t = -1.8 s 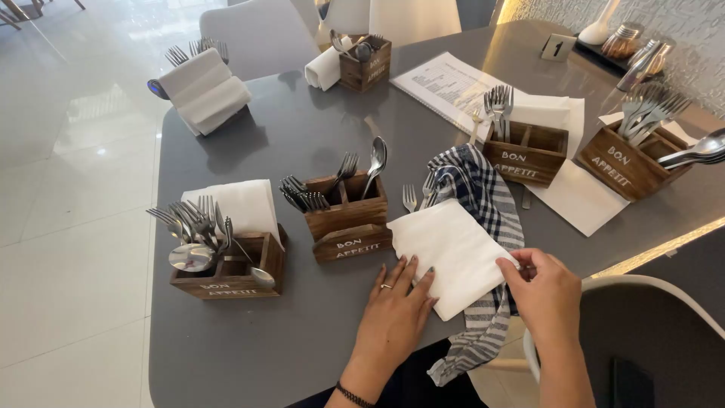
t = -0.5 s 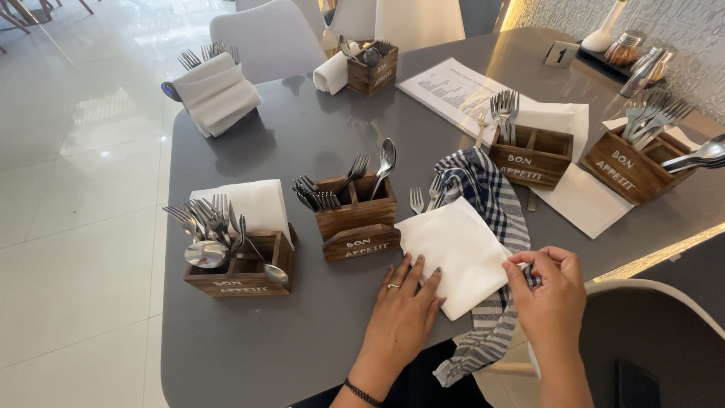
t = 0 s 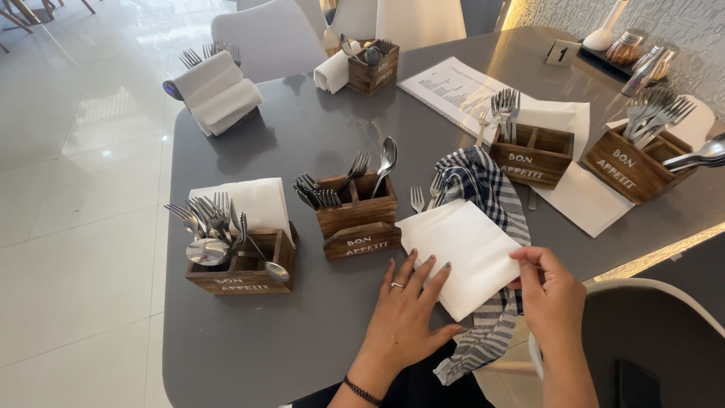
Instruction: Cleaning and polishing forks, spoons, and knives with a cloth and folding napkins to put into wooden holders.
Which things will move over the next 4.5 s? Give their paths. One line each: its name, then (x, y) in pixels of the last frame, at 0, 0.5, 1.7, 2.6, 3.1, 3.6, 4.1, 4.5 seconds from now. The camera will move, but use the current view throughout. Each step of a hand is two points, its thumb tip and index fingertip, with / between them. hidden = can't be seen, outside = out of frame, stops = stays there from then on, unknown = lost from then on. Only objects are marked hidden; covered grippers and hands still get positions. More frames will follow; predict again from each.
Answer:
white paper napkin: (460, 256) (466, 275) (447, 293) (449, 294) (433, 268) (422, 275) (418, 268) (437, 228)
left hand: (462, 325)/(443, 265) (438, 292)/(442, 279) (382, 275)/(394, 278) (432, 303)/(416, 285) (420, 284)/(413, 282) (416, 281)/(414, 278) (386, 268)/(382, 264) (387, 267)/(373, 239)
right hand: (521, 257)/(513, 253) (484, 271)/(488, 262) (499, 271)/(494, 274) (473, 273)/(470, 267) (445, 283)/(444, 272) (433, 290)/(434, 275) (433, 283)/(434, 269) (435, 244)/(437, 231)

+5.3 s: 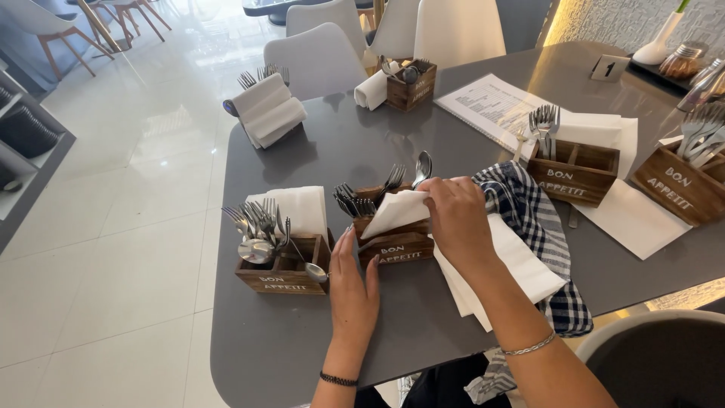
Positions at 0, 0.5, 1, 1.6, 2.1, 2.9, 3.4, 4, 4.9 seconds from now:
white paper napkin: (399, 211) (378, 230) (377, 238) (388, 225) (384, 226) (394, 222) (391, 230) (395, 232) (385, 230)
stack of white paper napkins: (512, 265) (512, 265) (512, 265) (512, 265) (512, 265) (512, 265) (512, 265) (512, 265) (481, 263)
left hand: (374, 258)/(349, 229) (372, 245)/(358, 228) (387, 250)/(371, 220) (363, 237)/(362, 231) (364, 243)/(366, 239) (373, 245)/(372, 247) (363, 243)/(358, 234) (363, 251)/(362, 240) (444, 288)/(447, 272)
right hand: (425, 198)/(420, 191) (399, 219)/(392, 219) (401, 228)/(390, 229) (417, 232)/(428, 206) (413, 211)/(419, 203) (413, 218)/(422, 172) (429, 230)/(436, 224) (453, 241)/(453, 230) (518, 245)/(529, 250)

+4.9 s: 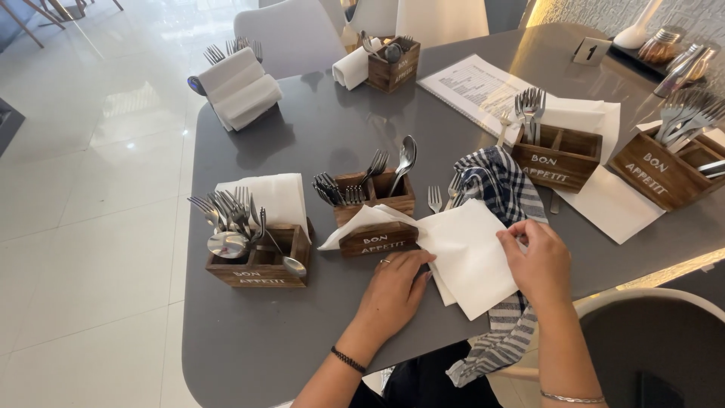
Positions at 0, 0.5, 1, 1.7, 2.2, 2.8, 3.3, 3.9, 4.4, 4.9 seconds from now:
stack of white paper napkins: (470, 256) (471, 254) (472, 259) (472, 263) (461, 265) (442, 283) (436, 285) (435, 289) (434, 290) (435, 280)
left hand: (427, 277)/(431, 261) (433, 270)/(423, 241) (444, 272)/(424, 242) (451, 274)/(422, 238) (443, 296)/(435, 265) (395, 256)/(417, 252) (400, 266)/(412, 251) (398, 268)/(407, 255) (380, 252)/(414, 254) (383, 252)/(413, 254)
right hand: (500, 232)/(511, 236) (519, 233)/(525, 238) (506, 234)/(519, 233) (491, 261)/(497, 244) (470, 281)/(478, 263) (453, 261)/(470, 243) (445, 350)/(448, 311) (451, 338)/(447, 325) (478, 214)/(490, 212) (435, 325)/(431, 317)

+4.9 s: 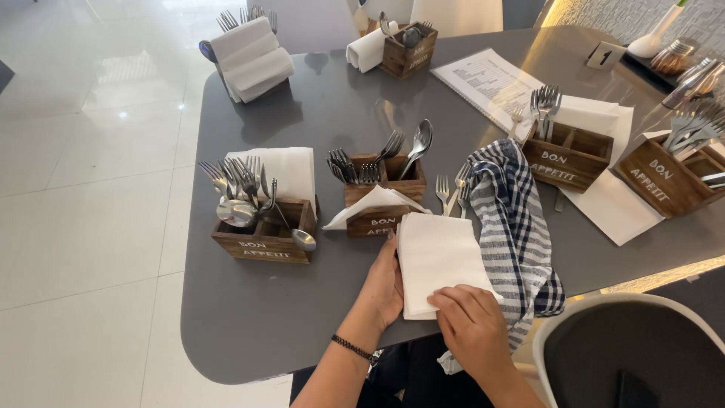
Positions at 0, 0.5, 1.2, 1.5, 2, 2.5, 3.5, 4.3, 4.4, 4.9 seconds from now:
stack of white paper napkins: (442, 263) (445, 268) (455, 286) (464, 283) (450, 305) (448, 295) (430, 283) (428, 283) (428, 282) (437, 286)
left hand: (391, 233)/(420, 238) (423, 258)/(419, 238) (430, 265)/(424, 230) (433, 280)/(423, 242) (429, 278)/(414, 237) (436, 298)/(386, 236) (398, 262)/(406, 257) (400, 266)/(392, 256) (401, 264)/(381, 250) (389, 260)/(378, 244)
right hand: (439, 307)/(436, 298) (422, 330)/(428, 303) (511, 282)/(482, 286) (484, 293)/(476, 289) (479, 309)/(470, 286) (478, 298)/(472, 268) (463, 294)/(496, 260) (481, 290)/(479, 291) (478, 290)/(477, 289) (483, 296)/(505, 265)

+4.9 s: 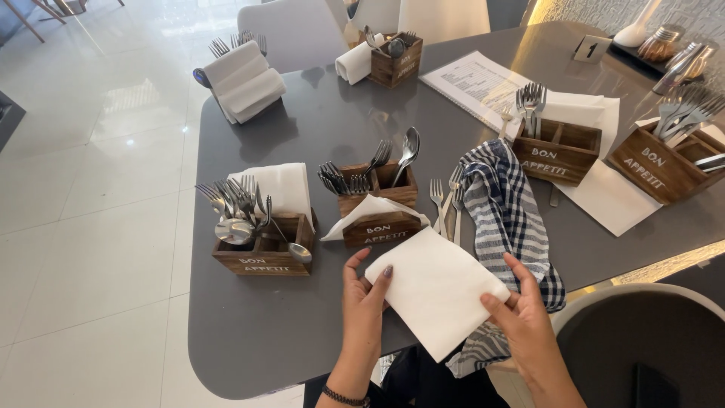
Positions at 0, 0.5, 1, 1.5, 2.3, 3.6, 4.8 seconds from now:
white paper napkin: (372, 207) (372, 207) (372, 207) (372, 207) (372, 207) (383, 206) (417, 240)
stack of white paper napkins: (436, 291) (448, 291) (449, 301) (463, 326) (452, 274) (490, 253) (494, 190)
left hand: (385, 268)/(375, 253) (415, 301)/(408, 263) (403, 300)/(402, 281) (451, 333)/(447, 301) (446, 292)/(431, 283) (386, 227)/(361, 205) (377, 244)/(378, 228)
right hand: (483, 298)/(504, 266) (484, 307)/(485, 281) (486, 303)/(488, 289) (469, 308)/(476, 291) (461, 300)/(457, 275) (500, 268)/(507, 253) (506, 203)/(510, 190)

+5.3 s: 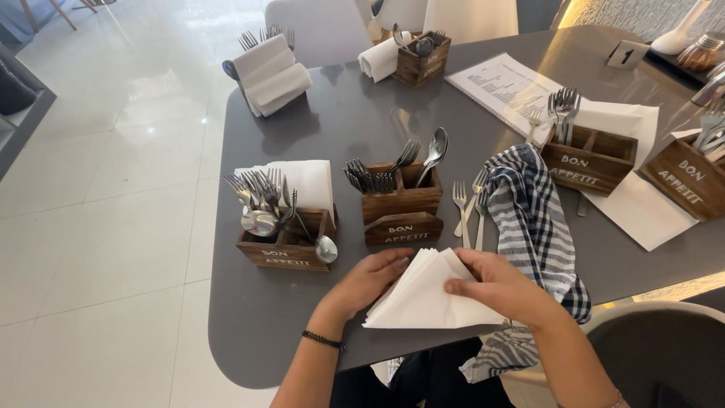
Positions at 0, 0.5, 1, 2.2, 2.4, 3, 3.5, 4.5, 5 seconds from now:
stack of white paper napkins: (428, 295) (433, 287) (437, 294) (418, 207) (418, 204) (416, 210) (411, 210) (408, 208) (407, 205)
left hand: (407, 267)/(416, 257) (440, 340)/(441, 302) (428, 311)/(417, 260) (393, 219)/(388, 199) (392, 221)/(383, 206) (370, 236)/(374, 216) (373, 234)/(367, 214) (383, 246)/(356, 212) (386, 238)/(357, 198)
right hand: (443, 286)/(439, 272) (447, 286)/(453, 256) (444, 316)/(446, 287) (434, 223)/(432, 197) (439, 224)/(441, 203) (451, 220)/(447, 211) (453, 219)/(451, 214) (460, 223)/(462, 213) (442, 236)/(448, 216)

